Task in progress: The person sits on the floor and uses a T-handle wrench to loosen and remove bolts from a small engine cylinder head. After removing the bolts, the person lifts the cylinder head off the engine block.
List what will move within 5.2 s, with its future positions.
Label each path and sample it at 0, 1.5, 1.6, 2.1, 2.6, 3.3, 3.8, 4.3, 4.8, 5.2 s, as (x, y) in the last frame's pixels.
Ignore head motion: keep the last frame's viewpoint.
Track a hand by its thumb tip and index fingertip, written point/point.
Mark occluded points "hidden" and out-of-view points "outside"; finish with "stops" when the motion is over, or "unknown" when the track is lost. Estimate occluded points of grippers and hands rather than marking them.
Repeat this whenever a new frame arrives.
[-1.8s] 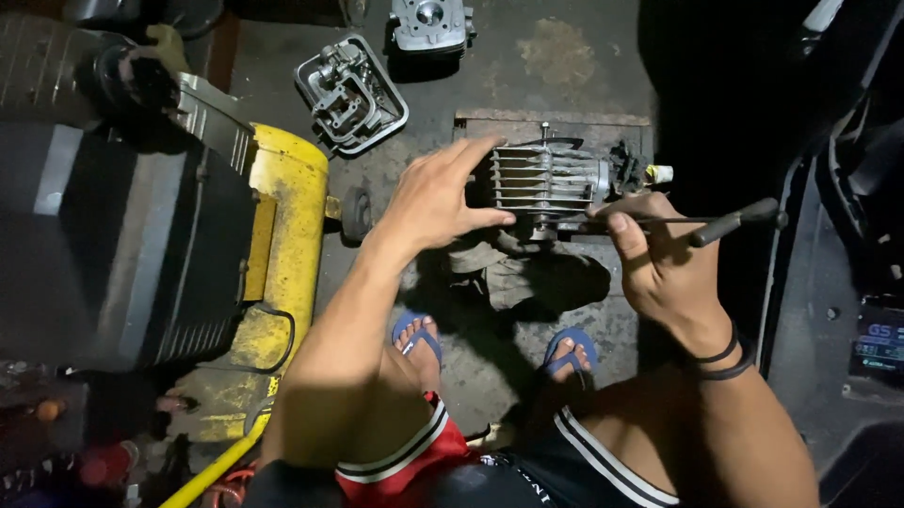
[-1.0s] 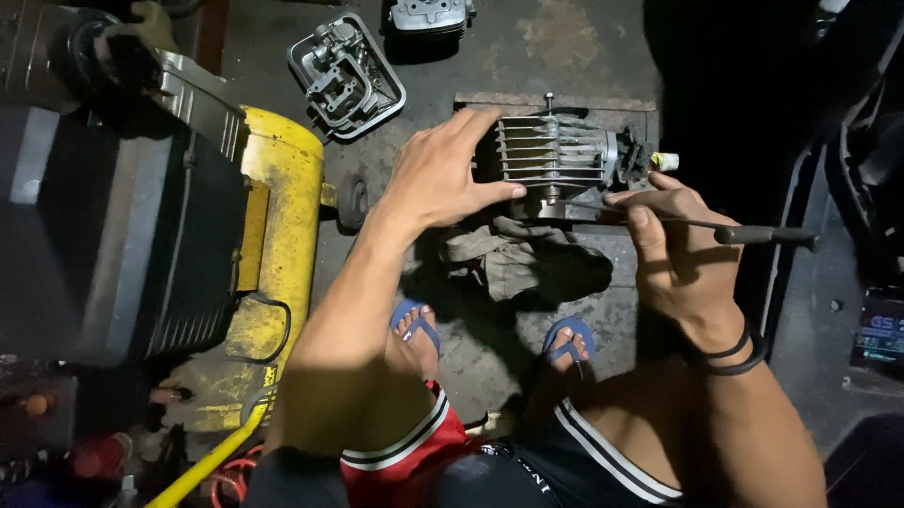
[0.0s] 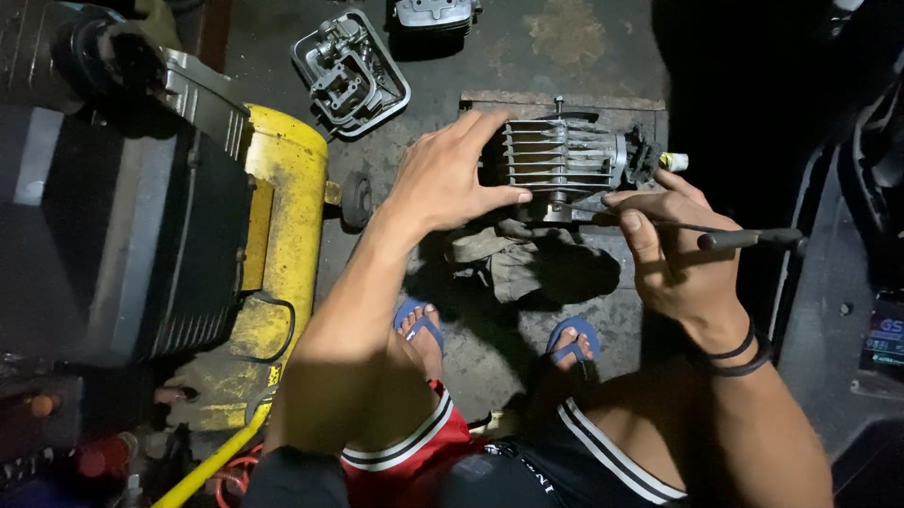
T-handle wrench: (695, 229) (704, 220) (698, 222) (708, 219) (703, 213) (691, 212) (681, 216) (693, 210) (701, 191) (710, 185)
left hand: (520, 197)/(507, 112) (519, 200)/(505, 113) (518, 200)/(506, 114) (518, 202)/(506, 115) (512, 203)/(503, 110) (527, 224)/(524, 217) (529, 228)/(530, 217) (537, 231)/(534, 216) (540, 227)/(539, 213) (546, 225)/(543, 213)
right hand: (623, 207)/(623, 211) (637, 206)/(631, 211) (632, 207)/(620, 219) (642, 205)/(625, 204) (636, 205)/(624, 211) (627, 201)/(621, 201) (618, 203)/(611, 203) (627, 201)/(620, 204) (631, 194)/(615, 196) (636, 185)/(621, 191)

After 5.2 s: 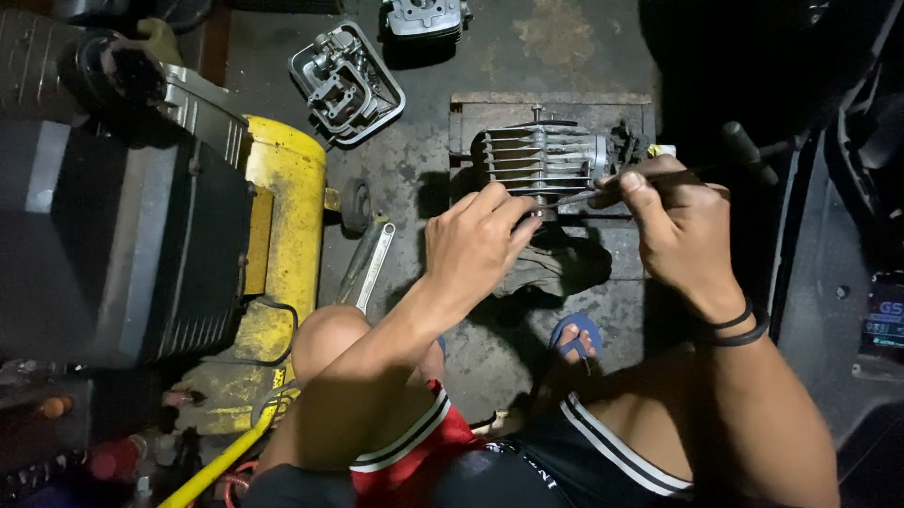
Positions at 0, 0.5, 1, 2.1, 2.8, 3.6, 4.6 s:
T-handle wrench: (689, 171) (686, 175) (682, 177) (693, 176) (743, 166) (672, 157) (664, 157)
gray cloth rag: (542, 265) (542, 265) (542, 265) (542, 265) (544, 262) (542, 244) (543, 245)
left hand: (535, 218)/(531, 206) (531, 215)/(526, 209) (531, 215)/(528, 210) (507, 250)/(498, 244) (524, 253)/(517, 241) (536, 206)/(536, 206) (514, 224)/(535, 202)
right hand: (619, 175)/(605, 181) (622, 177)/(605, 184) (620, 182)/(605, 185) (632, 178)/(617, 190) (667, 183)/(651, 190) (667, 190)/(642, 174) (661, 189)/(652, 179)

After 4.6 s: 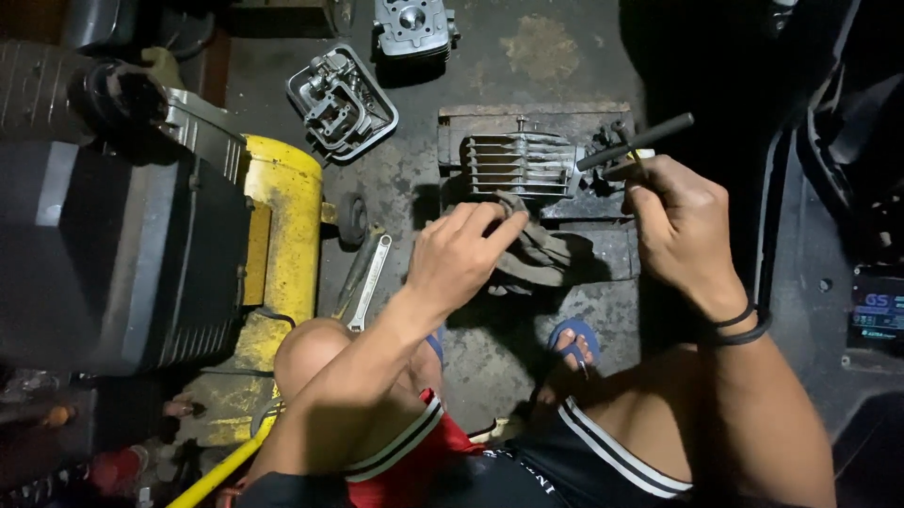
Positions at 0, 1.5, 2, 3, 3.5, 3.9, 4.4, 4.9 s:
T-handle wrench: (640, 161) (635, 159) (559, 230) (665, 142) (673, 140) (639, 137) (643, 131) (632, 140)
gray cloth rag: (528, 248) (529, 256) (528, 262) (516, 270) stops
left hand: (501, 229)/(520, 208) (515, 240)/(503, 247) (519, 249)/(510, 240) (500, 215)/(479, 171) (500, 207)/(470, 123) (499, 211)/(476, 128) stops
right hand: (639, 192)/(630, 182) (622, 198)/(616, 178) (577, 247)/(577, 223) (628, 166)/(634, 169) (633, 136)/(636, 130) (619, 124)/(620, 126) (631, 120)/(630, 126) (613, 129)/(616, 133)

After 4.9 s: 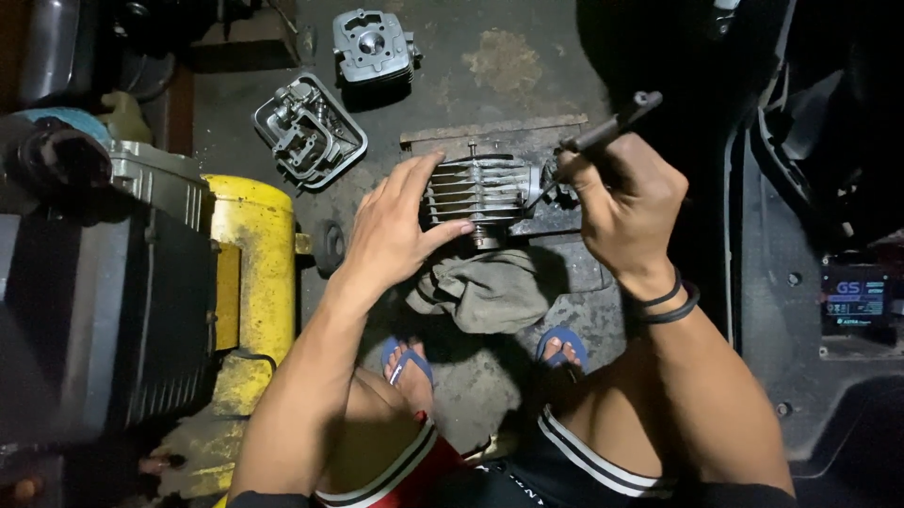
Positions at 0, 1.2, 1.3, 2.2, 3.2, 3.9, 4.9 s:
T-handle wrench: (586, 154) (629, 149) (628, 150) (638, 146) (634, 151) (608, 163) (599, 154)
left hand: (470, 229)/(441, 151) (467, 229)/(441, 156) (468, 229)/(440, 156) (469, 229)/(443, 156) (483, 249)/(462, 155) (490, 250)/(470, 144) (491, 252)/(480, 150)
right hand: (566, 144)/(570, 149) (584, 144)/(591, 140) (583, 145)/(590, 140) (588, 151)/(579, 146) (589, 147)/(575, 148) (566, 144)/(548, 140) (560, 142)/(536, 143)

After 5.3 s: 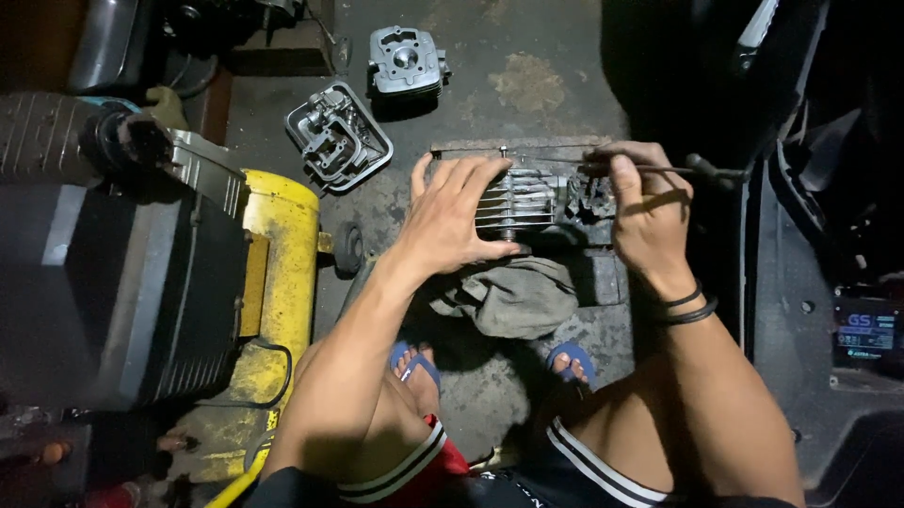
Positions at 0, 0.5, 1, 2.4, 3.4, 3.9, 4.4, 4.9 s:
T-handle wrench: (653, 169) (683, 167) (653, 174) (608, 188) (600, 198) (614, 199) (604, 216) (618, 208)
finned engine cylinder block: (508, 200) (506, 200) (509, 202) (511, 192) (507, 198) (522, 187) (515, 180) (513, 181)
left hand: (514, 252)/(507, 162) (513, 252)/(505, 167) (512, 256)/(506, 171) (463, 175)/(452, 159) (480, 182)/(452, 182) (505, 189)/(464, 147) (500, 223)/(464, 158) (487, 205)/(458, 167)
right hand: (623, 155)/(604, 152) (641, 151)/(621, 149) (624, 155)/(609, 140) (558, 180)/(567, 153) (556, 184)/(562, 173) (591, 166)/(581, 154) (582, 182)/(583, 180) (579, 192)/(584, 180)

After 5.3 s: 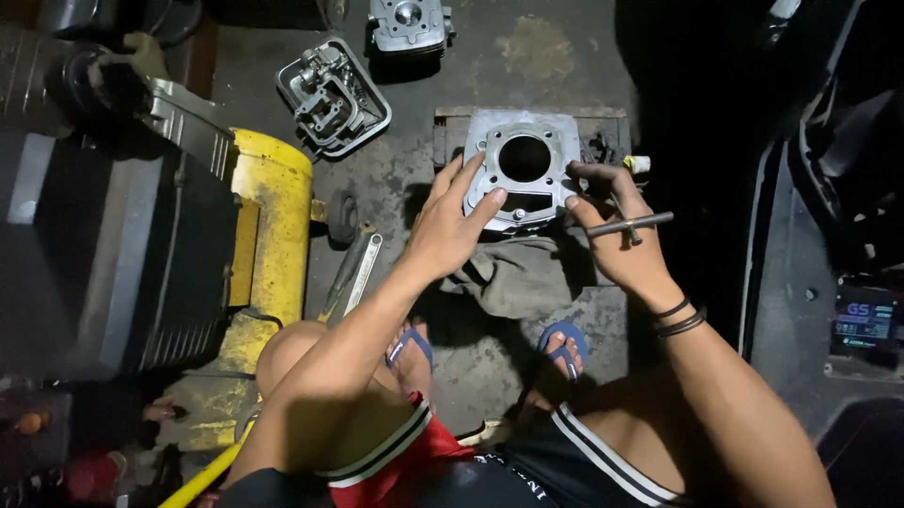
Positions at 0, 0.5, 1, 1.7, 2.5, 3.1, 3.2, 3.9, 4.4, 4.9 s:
T-handle wrench: (623, 209) (604, 222) (651, 185) (620, 208) (598, 211) (603, 211) stops
left hand: (502, 193)/(480, 156) (514, 204)/(485, 156) (514, 209)/(481, 154) (515, 225)/(484, 161) (516, 233)/(486, 165) (513, 241)/(483, 167) (511, 242)/(484, 167) (504, 250)/(488, 175) stops
right hand: (567, 196)/(578, 166) (558, 213)/(567, 175) (640, 155)/(619, 125) (571, 199)/(577, 155) (562, 212)/(561, 166) (563, 223)/(571, 172) (564, 224)/(571, 174) stops

